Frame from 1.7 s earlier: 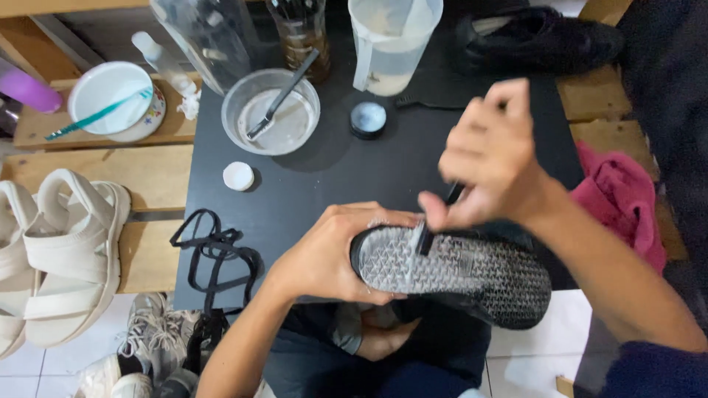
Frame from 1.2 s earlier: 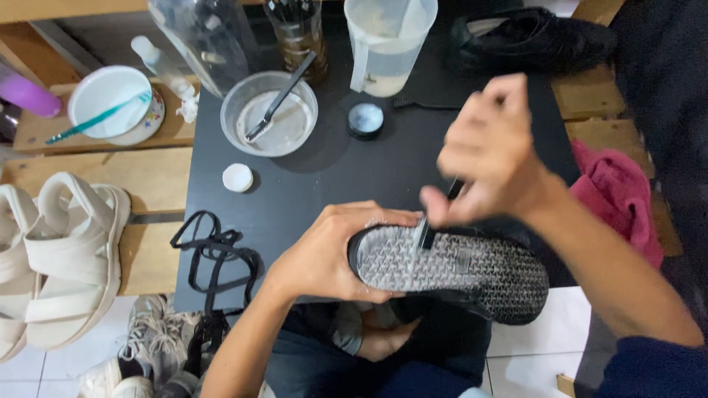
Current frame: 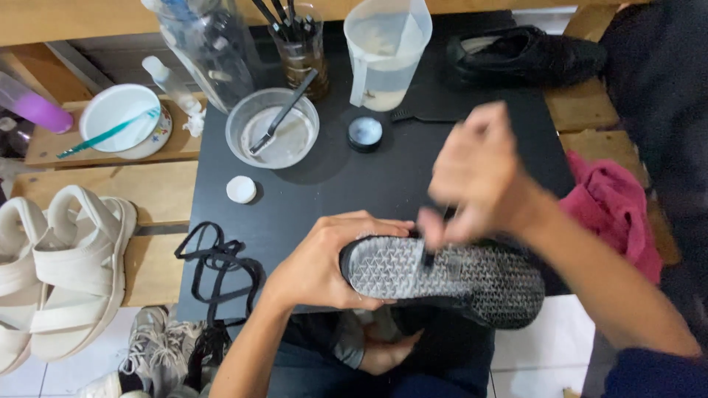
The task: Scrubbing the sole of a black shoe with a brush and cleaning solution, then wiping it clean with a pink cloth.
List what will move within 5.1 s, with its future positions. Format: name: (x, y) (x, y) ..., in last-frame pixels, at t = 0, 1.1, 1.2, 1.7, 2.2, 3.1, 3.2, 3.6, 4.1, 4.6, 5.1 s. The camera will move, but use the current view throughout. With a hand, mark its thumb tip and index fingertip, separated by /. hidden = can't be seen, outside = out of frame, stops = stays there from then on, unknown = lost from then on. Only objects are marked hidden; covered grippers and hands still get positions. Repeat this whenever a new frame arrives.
black shoe with patterned sole: (445, 276) (437, 274) (438, 271) (438, 269) (436, 267) (438, 267) (437, 266) (418, 239) (460, 246) (416, 225) (385, 253)
black scrubbing brush: (438, 232) (440, 241) (435, 252) (440, 252) (447, 251) (453, 250) (453, 253) (547, 188) (519, 229) (521, 240) (441, 236)
left hand: (389, 302)/(409, 235) (387, 297)/(402, 231) (388, 297)/(403, 232) (385, 291)/(401, 228) (386, 292)/(397, 228) (390, 294)/(398, 231) (390, 295)/(397, 230) (403, 302)/(371, 243) (489, 351)/(498, 327) (334, 260)/(242, 156) (274, 204)/(308, 174)
right hand: (422, 204)/(458, 203) (423, 219)/(454, 214) (415, 239)/(445, 227) (421, 237)/(451, 229) (429, 229)/(458, 222) (435, 228)/(461, 221) (431, 241)/(459, 229) (527, 205)/(538, 219) (477, 260)/(503, 258) (459, 311)/(512, 247) (470, 238)/(458, 245)

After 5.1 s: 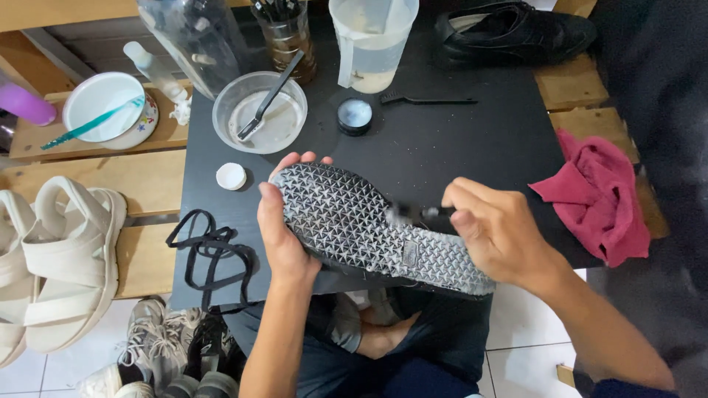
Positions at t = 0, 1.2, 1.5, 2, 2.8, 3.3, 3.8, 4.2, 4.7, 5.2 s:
black shoe with patterned sole: (376, 232) (381, 245) (381, 243) (385, 240) (388, 236) (398, 238) (397, 241) (372, 244) (361, 242) (372, 240)
black scrubbing brush: (431, 213) (428, 225) (414, 261) (422, 242) (415, 254) (428, 221) (435, 193) (397, 249) (384, 256) (389, 254)
left hand: (263, 185)/(296, 155) (246, 215)/(305, 173) (245, 215)/(308, 172) (253, 209)/(311, 169) (268, 199)/(318, 161) (273, 199)/(320, 158) (259, 210)/(322, 166) (248, 215)/(304, 182) (238, 222)/(293, 185) (244, 220)/(303, 183)
right hand: (459, 213)/(449, 222) (410, 202)/(452, 194) (396, 237)/(434, 228) (400, 221)/(438, 214) (397, 233)/(430, 221) (412, 199)/(448, 194) (415, 176)/(456, 166) (380, 231)/(416, 219) (364, 240)/(396, 226) (363, 249)/(398, 226)

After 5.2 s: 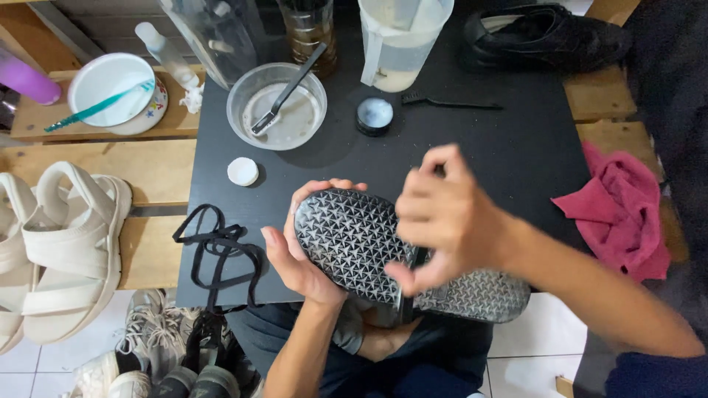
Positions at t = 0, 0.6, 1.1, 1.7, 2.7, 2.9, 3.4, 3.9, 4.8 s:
black shoe with patterned sole: (398, 256) (408, 263) (410, 266) (412, 273) (399, 277) (394, 266) (396, 262) (399, 260) (408, 271)
black scrubbing brush: (414, 271) (439, 201) (443, 204) (433, 229) (431, 168) (392, 107) (304, 113) (307, 77) (408, 234)
left hand: (264, 228)/(327, 190) (264, 235)/(328, 190) (276, 238)/(331, 193) (264, 238)/(333, 199) (255, 248)/(318, 211) (252, 238)/(310, 201) (262, 229)/(314, 190) (263, 223)/(315, 185) (263, 235)/(327, 202)
right hand: (387, 264)/(424, 241) (416, 184)/(459, 178) (424, 186)/(465, 184) (412, 210)/(455, 206) (401, 156)/(456, 151) (401, 91)/(432, 103) (310, 112)/(319, 111) (321, 73)/(329, 78) (400, 212)/(430, 207)

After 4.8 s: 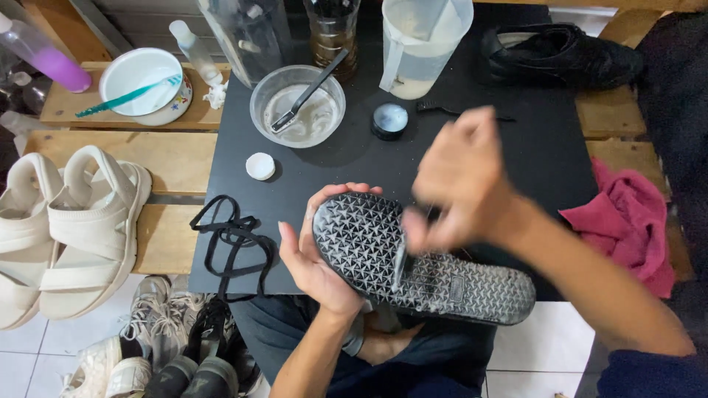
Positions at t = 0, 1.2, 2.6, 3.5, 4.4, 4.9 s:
black shoe with patterned sole: (418, 265) (410, 271) (415, 272) (416, 280) (414, 271) (417, 270)
black scrubbing brush: (420, 230) (430, 282) (437, 207) (418, 251) (404, 204) (392, 218)
left hand: (283, 223)/(345, 195) (274, 239)/(340, 203) (277, 250)/(348, 205) (290, 242)/(358, 210) (281, 243)/(340, 210) (286, 239)/(344, 207)
right hand: (414, 208)/(442, 206) (407, 268)/(445, 245) (416, 187)/(452, 183) (391, 233)/(431, 217) (381, 180)/(421, 175) (367, 199)/(403, 193)

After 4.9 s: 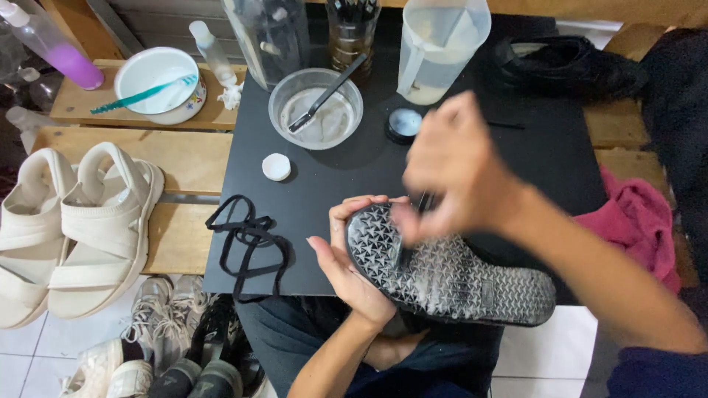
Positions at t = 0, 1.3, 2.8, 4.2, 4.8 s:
black shoe with patterned sole: (442, 271) (449, 273) (422, 254) (510, 200) (585, 255)
black scrubbing brush: (418, 219) (399, 189) (355, 107) stops
pink cloth: (633, 227) (633, 227) (633, 227) (552, 281) (531, 271)
left hand: (312, 239)/(369, 208) (312, 247)/(370, 214) (282, 229)/(339, 201) (464, 123)/(497, 106) (563, 199)/(588, 176)
right hand: (395, 200)/(429, 195) (375, 175)/(415, 162) (566, 142)/(571, 132) (598, 291)/(597, 263) (541, 285)/(551, 260)

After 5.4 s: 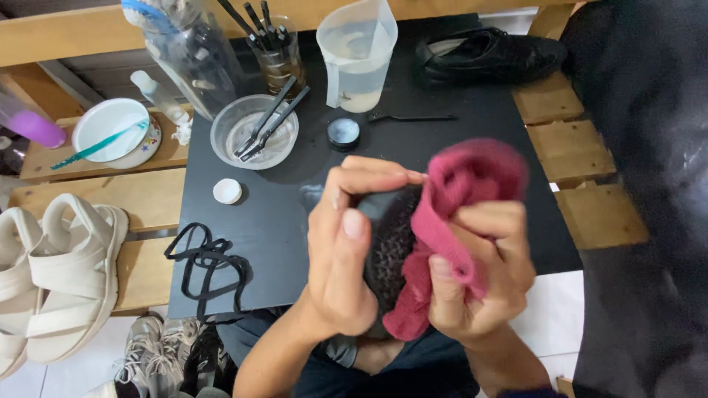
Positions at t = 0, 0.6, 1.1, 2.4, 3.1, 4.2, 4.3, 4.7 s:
black shoe with patterned sole: (387, 254) (314, 234) (336, 246) (353, 265) (365, 253) (353, 265) (360, 252) (362, 256)
pink cloth: (459, 221) (373, 207) (366, 207) (425, 212) (418, 212) (455, 200) (466, 192) (468, 206)
left hand: (351, 216)/(400, 186) (268, 215)/(311, 189) (284, 254)/(309, 224) (286, 299)/(309, 258) (285, 295)/(307, 257) (262, 305)/(285, 278) (267, 307)/(286, 276) (277, 309)/(291, 281)
right hand: (439, 257)/(433, 228) (355, 265)/(376, 159) (354, 243)/(352, 216) (395, 263)/(396, 236) (432, 250)/(427, 233) (417, 231)/(411, 201) (441, 202)/(438, 172) (436, 199)/(433, 168)

